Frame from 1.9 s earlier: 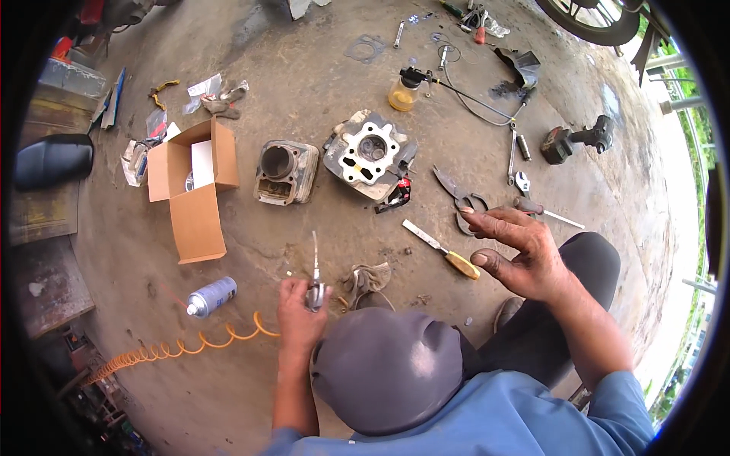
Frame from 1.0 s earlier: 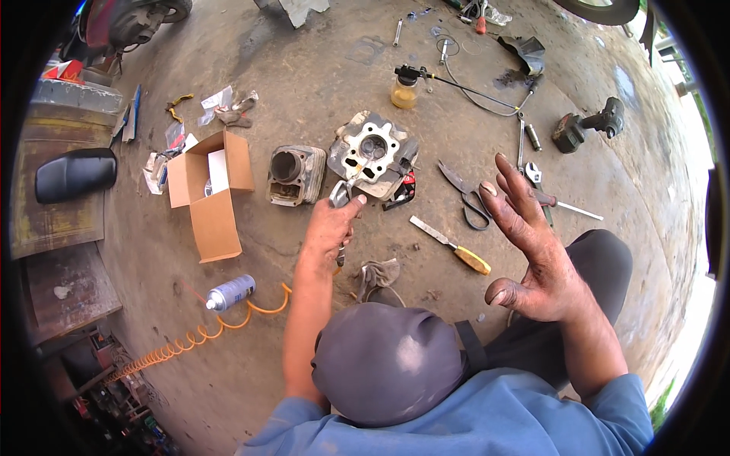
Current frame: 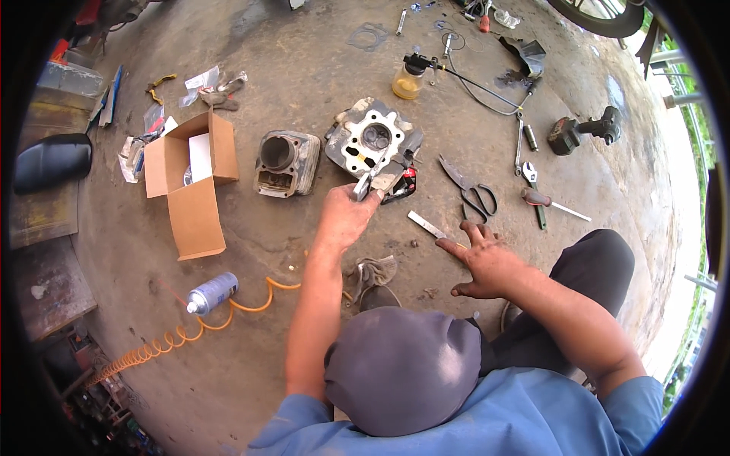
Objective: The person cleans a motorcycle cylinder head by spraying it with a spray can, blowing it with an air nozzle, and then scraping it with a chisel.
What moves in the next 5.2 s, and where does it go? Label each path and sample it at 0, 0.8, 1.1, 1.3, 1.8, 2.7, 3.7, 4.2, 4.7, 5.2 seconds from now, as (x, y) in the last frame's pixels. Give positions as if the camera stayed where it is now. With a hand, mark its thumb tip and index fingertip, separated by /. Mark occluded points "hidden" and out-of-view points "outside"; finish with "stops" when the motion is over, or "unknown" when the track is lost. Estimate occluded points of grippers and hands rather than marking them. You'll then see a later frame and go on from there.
metal air blow gun with orange coiled hose: (363, 186) (392, 191) (383, 210) (352, 199) (361, 167) (354, 172) (354, 174) (351, 173) (355, 171) (357, 171)
flat chisel with yellow handle: (445, 238) (460, 240) (484, 208) (448, 162) (427, 131) (411, 129) (408, 138) (407, 146) (406, 151) (398, 159)
left hand: (379, 192)/(374, 201) (393, 195)/(385, 191) (386, 214)/(373, 210) (369, 198)/(346, 189) (379, 167)/(335, 144) (373, 172)/(324, 150) stops
right hand: (460, 286)/(441, 239) (463, 253)/(462, 236) (500, 228)/(488, 204) (488, 179)/(453, 161) (460, 120)/(427, 131) (438, 99)/(408, 128) (439, 120)/(409, 139) (444, 134)/(412, 144) (447, 157)/(405, 150) (426, 170)/(406, 154)

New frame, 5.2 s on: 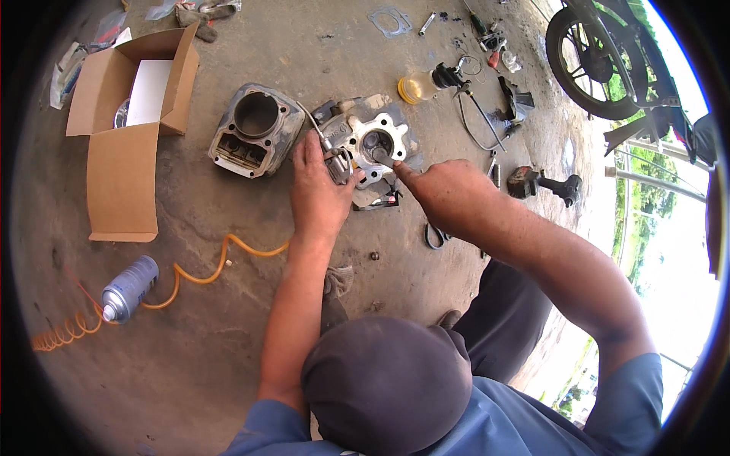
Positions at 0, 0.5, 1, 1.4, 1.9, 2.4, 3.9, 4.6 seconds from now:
flat chisel with yellow handle: (399, 168) (398, 159) (453, 190) (438, 192) (447, 178) (456, 168) (451, 167) (433, 170)
right hand: (429, 190)/(407, 164) (417, 186)/(400, 157) (468, 227)/(444, 164) (464, 247)/(445, 186) (480, 202)/(459, 171) (487, 184)/(463, 165) (493, 189)/(462, 167) (473, 198)/(447, 174)

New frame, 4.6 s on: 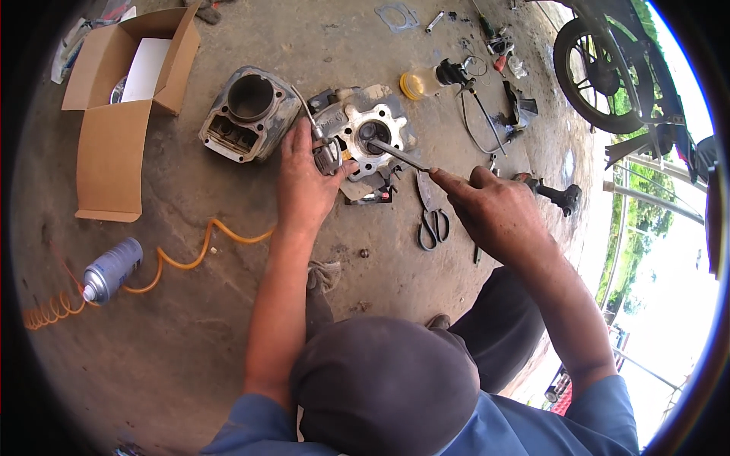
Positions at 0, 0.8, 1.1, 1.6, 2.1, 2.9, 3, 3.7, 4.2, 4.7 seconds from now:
flat chisel with yellow handle: (430, 171) (429, 191) (431, 194) (424, 179) (420, 186) (423, 192) (423, 190) (425, 186) (420, 181) (423, 191)
right hand: (470, 203)/(444, 176) (455, 234)/(438, 193) (456, 231)/(437, 192) (455, 225)/(438, 185) (455, 229)/(435, 191) (459, 232)/(440, 196) (456, 231)/(439, 196) (458, 219)/(443, 189) (449, 221)/(436, 185) (460, 230)/(437, 195)

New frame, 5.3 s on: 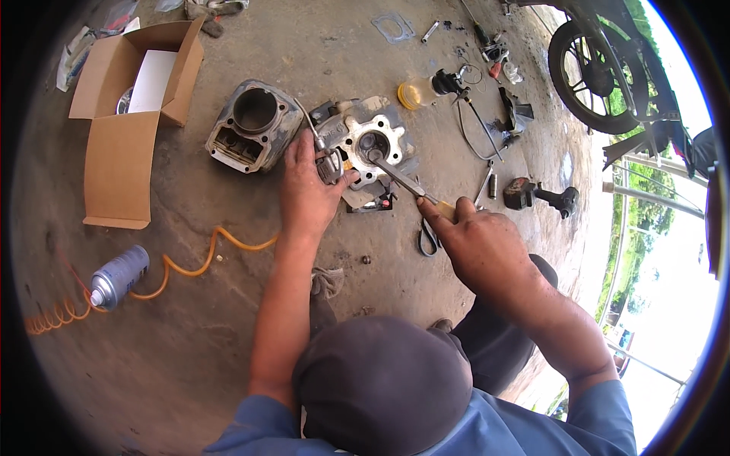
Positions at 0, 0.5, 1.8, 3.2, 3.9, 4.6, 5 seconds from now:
metal air blow gun with orange coiled hose: (328, 164) (328, 162) (361, 197) (334, 148) (333, 148) (329, 151) (328, 154)
flat chisel with yellow handle: (422, 195) (424, 195) (451, 219) (420, 187) (417, 185) (412, 189) (411, 191)
left hand: (352, 170)/(305, 127) (354, 172)/(308, 129) (379, 197)/(351, 193) (351, 161)/(323, 121) (350, 162)/(326, 126) (348, 163)/(324, 131) (346, 165)/(321, 126)
right hand: (455, 232)/(434, 198) (451, 228)/(426, 197) (465, 258)/(465, 230) (427, 220)/(422, 190) (429, 219)/(421, 190) (427, 227)/(416, 194) (425, 228)/(415, 197)

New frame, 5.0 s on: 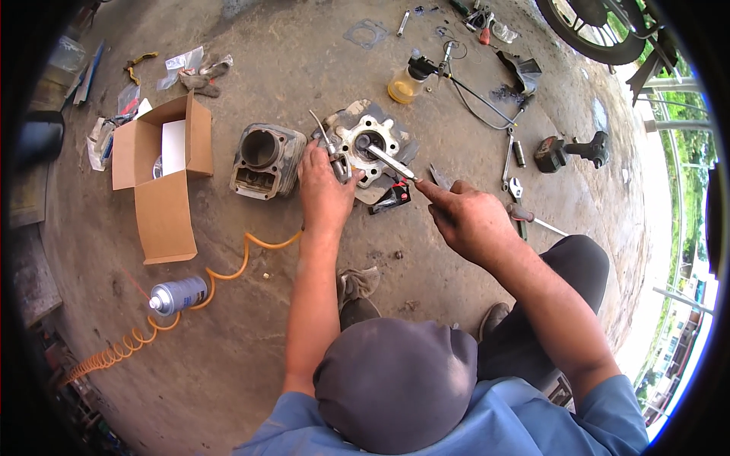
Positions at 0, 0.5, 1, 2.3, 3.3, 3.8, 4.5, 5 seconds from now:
right hand: (440, 212)/(423, 185) (433, 211)/(420, 182) (442, 209)/(421, 182) (450, 201)/(428, 177) (430, 211)/(418, 180) (426, 214)/(417, 184) (422, 217)/(414, 185) (436, 216)/(427, 197)

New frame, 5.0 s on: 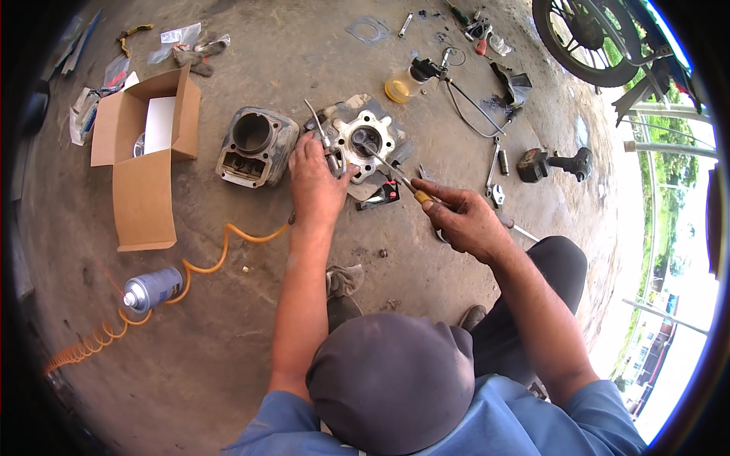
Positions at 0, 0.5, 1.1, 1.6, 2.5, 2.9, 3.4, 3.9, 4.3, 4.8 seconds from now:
metal air blow gun with orange coiled hose: (333, 161) (339, 157) (336, 156) (336, 158) (325, 167) (367, 203) (367, 190) (360, 204) (291, 273) (361, 189)
flat chisel with yellow handle: (409, 186) (422, 175) (422, 182) (431, 167) (443, 139) (484, 163) (491, 166) (483, 179) (475, 240) (506, 207)
left hand: (351, 167)/(320, 134) (355, 166)/(322, 132) (353, 166)/(321, 134) (352, 166)/(317, 132) (344, 170)/(312, 148) (382, 202)/(357, 196) (380, 188)/(360, 186) (373, 203)/(350, 206) (303, 274)/(285, 267) (386, 189)/(361, 202)
right hand: (428, 215)/(419, 196) (443, 205)/(427, 179) (430, 199)/(415, 175) (461, 204)/(436, 171) (458, 178)/(449, 143) (496, 198)/(491, 162) (502, 203)/(499, 167) (496, 212)/(495, 169) (497, 258)/(485, 228) (527, 231)/(519, 206)

